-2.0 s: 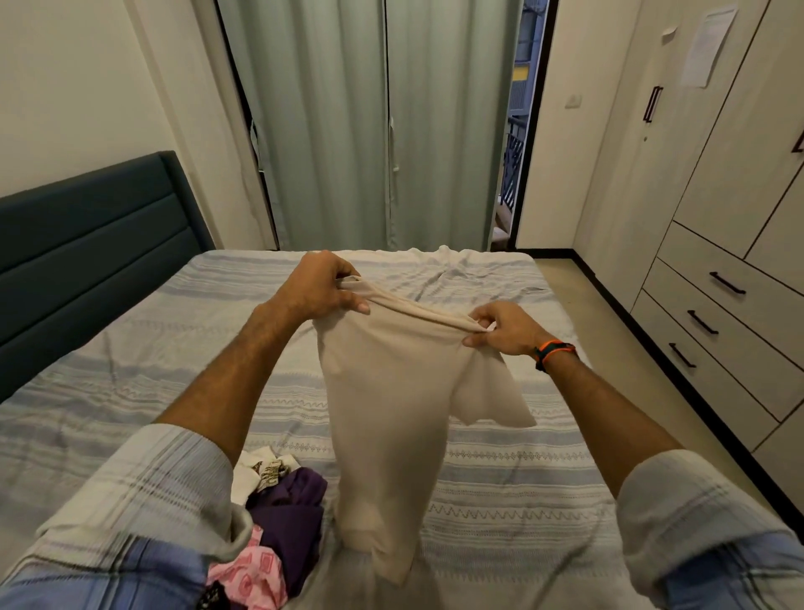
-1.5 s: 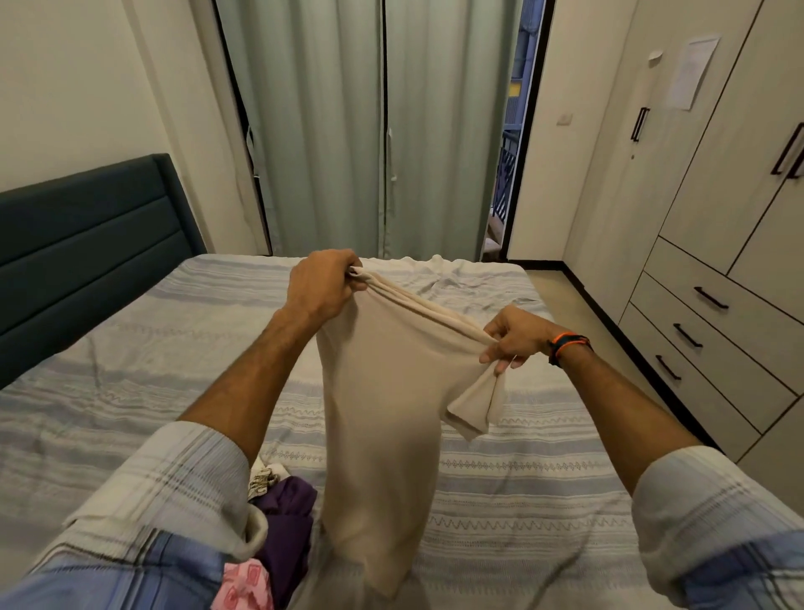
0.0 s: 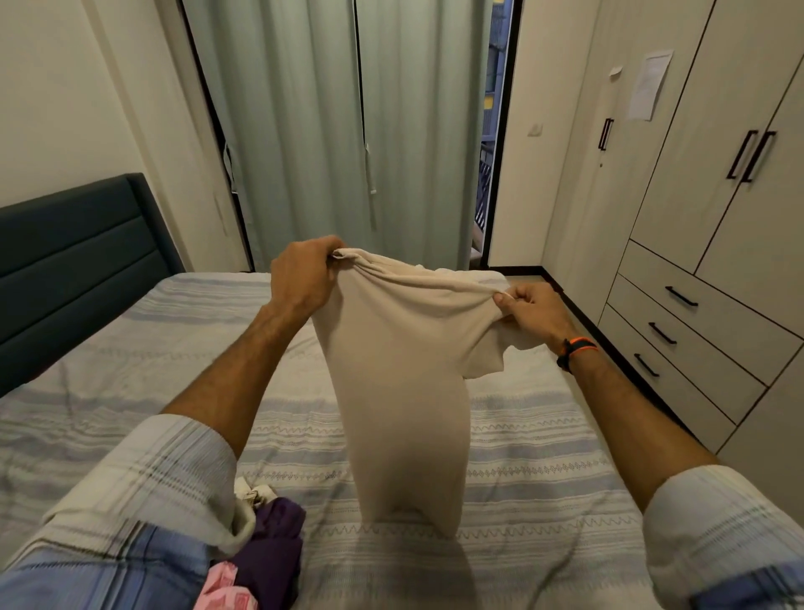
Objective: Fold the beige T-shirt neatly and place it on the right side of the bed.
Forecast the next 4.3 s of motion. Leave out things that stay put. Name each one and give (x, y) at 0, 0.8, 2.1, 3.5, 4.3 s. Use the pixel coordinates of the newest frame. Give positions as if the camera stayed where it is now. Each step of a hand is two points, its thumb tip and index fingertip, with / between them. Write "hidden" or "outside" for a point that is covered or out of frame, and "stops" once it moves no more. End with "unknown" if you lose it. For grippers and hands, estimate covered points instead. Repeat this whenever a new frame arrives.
beige T-shirt: (402, 377) (414, 471) (414, 329) (431, 558) (432, 590)
left hand: (342, 251)/(344, 250) (353, 422)/(353, 424) (354, 298)/(370, 296) outside outside
right hand: (496, 292)/(501, 311) (485, 438)/(495, 450) (492, 308)/(491, 314) outside outside

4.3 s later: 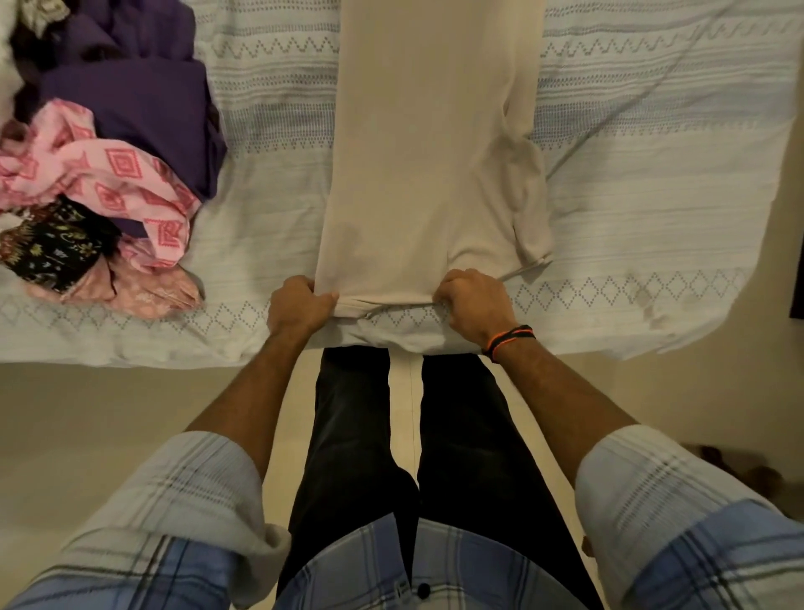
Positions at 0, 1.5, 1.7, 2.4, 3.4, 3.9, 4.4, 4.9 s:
beige T-shirt: (433, 138) (440, 103) (439, 104) (435, 108) (440, 47) (436, 43) (444, 69) (443, 99)
left hand: (335, 294)/(318, 295) (491, 239)/(473, 200) (489, 241)/(473, 205) (488, 253)/(473, 213) (424, 191)/(420, 137) (382, 158)/(354, 113) (380, 228)/(341, 189) (473, 261)/(474, 220)
right hand: (446, 299)/(435, 298) (523, 200)/(526, 192) (544, 200)/(558, 177) (550, 250)/(579, 229) (478, 152)/(502, 104) (490, 153)/(520, 127) (520, 206)/(566, 158) (546, 230)/(563, 220)

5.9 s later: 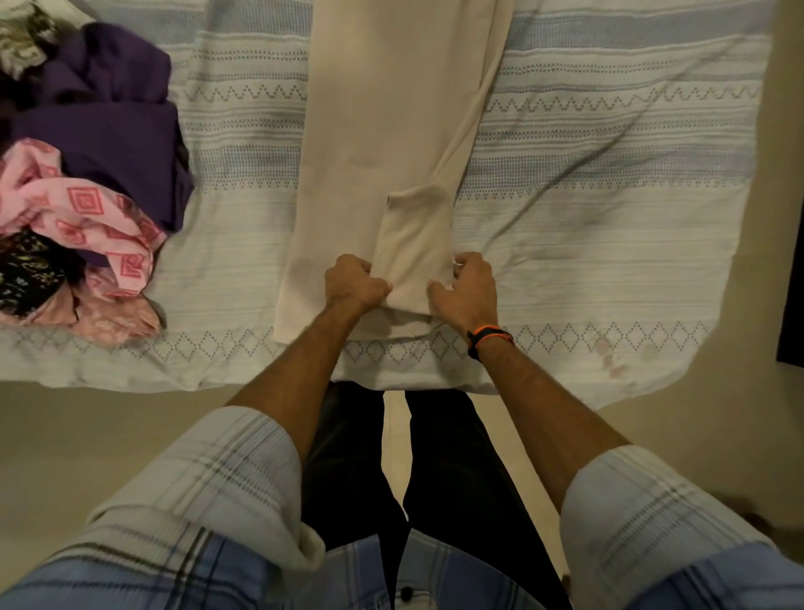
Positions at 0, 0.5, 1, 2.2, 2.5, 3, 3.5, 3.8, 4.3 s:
beige T-shirt: (389, 145) (393, 150) (396, 155) (398, 208) (398, 221) (402, 192) stops
left hand: (386, 283)/(374, 278) (326, 284)/(280, 263) (321, 281)/(306, 277) (325, 402)/(308, 385) (325, 416)/(320, 406) (321, 403)/(306, 383) (336, 281)/(318, 259) (352, 164)/(337, 150) (437, 65)/(433, 54)
right hand: (429, 282)/(454, 264) (417, 273)/(435, 272) (409, 282)/(422, 279) (436, 396)/(444, 387) (440, 409)/(447, 390) (433, 405)/(466, 376) (437, 288)/(467, 263) (450, 180)/(485, 161) (496, 83)/(530, 73)

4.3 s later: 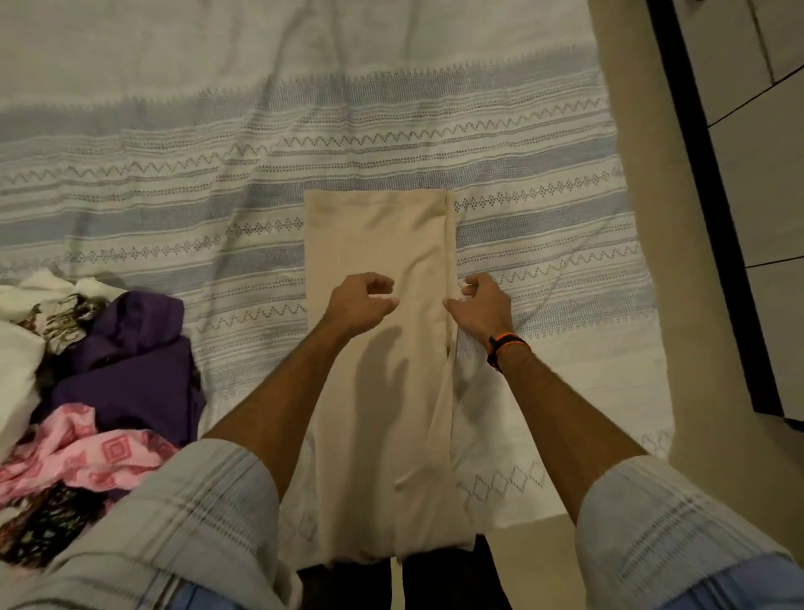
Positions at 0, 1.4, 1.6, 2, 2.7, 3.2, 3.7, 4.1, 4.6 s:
beige T-shirt: (384, 365) (376, 354) (375, 355) (374, 356) (375, 348) (378, 369) (386, 421) stops
left hand: (397, 298)/(392, 284) (397, 220)/(372, 204) (404, 215)/(400, 202) (401, 234)/(392, 206) (332, 200)/(313, 193) (334, 249)/(321, 244) (316, 418)/(325, 420) (333, 437)/(342, 426) (334, 389)/(311, 376)
right hand: (443, 298)/(466, 281) (419, 271)/(413, 230) (410, 271)/(413, 217) (405, 222)/(417, 202) (404, 193)/(408, 194) (405, 240)/(412, 236) (441, 390)/(436, 385) (431, 425)/(428, 418) (426, 374)/(443, 355)

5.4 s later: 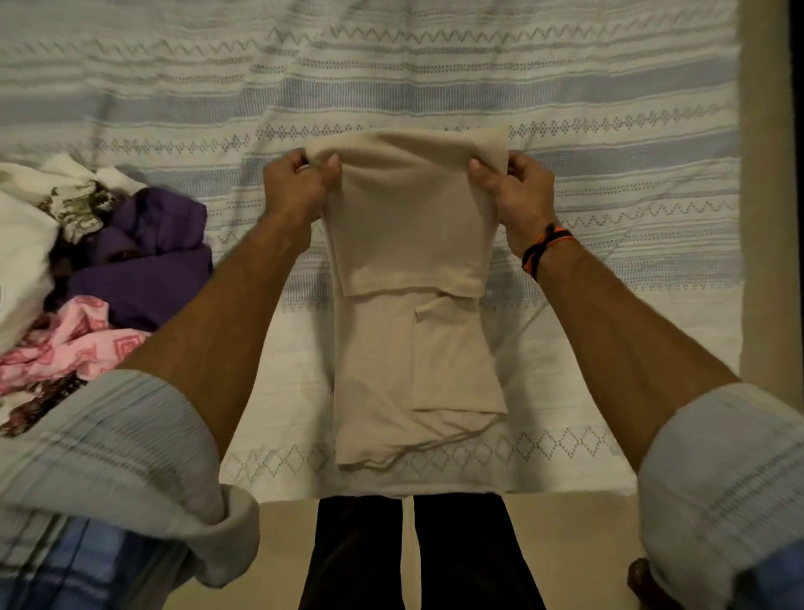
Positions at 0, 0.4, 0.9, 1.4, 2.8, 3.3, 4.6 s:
beige T-shirt: (412, 289) (413, 293) (416, 358) (415, 362) (422, 358) (465, 346) (615, 355)
left hand: (340, 157)/(335, 154) (327, 191)/(329, 179) (332, 424)/(346, 422) (389, 423)/(370, 342) (383, 396)/(371, 361) (419, 415)/(413, 365) (624, 389)/(590, 360)
right hand: (469, 166)/(477, 163) (482, 197)/(486, 176) (506, 410)/(487, 387) (441, 415)/(451, 328) (464, 385)/(487, 359) (533, 413)/(561, 380) (761, 385)/(758, 357)

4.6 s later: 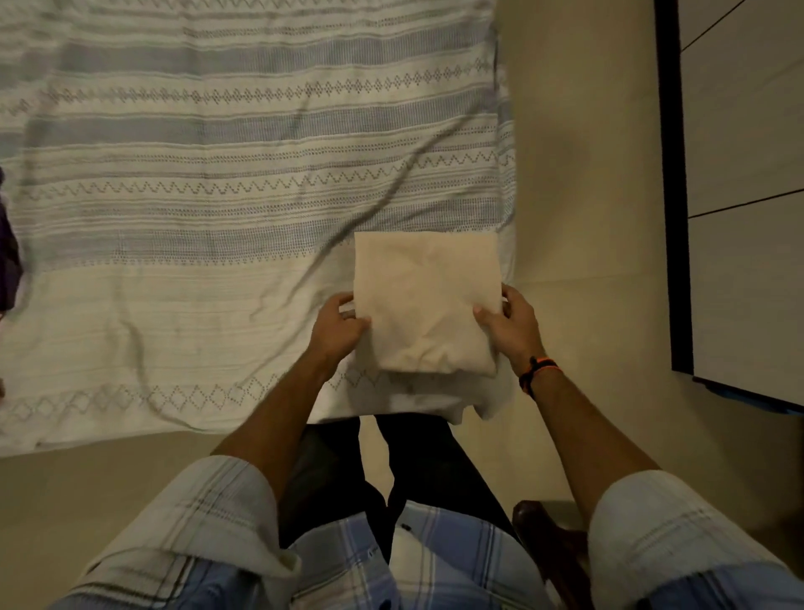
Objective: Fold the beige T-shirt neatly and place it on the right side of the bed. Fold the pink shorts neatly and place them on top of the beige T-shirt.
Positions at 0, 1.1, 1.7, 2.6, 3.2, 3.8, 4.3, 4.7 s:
beige T-shirt: (427, 302) (461, 257) (461, 257) (461, 257) (461, 257) hidden hidden hidden
left hand: (367, 319)/(351, 296) (245, 367)/(228, 339) outside outside outside outside outside outside
right hand: (475, 308)/(488, 287) (346, 343)/(361, 314) outside outside outside outside outside outside

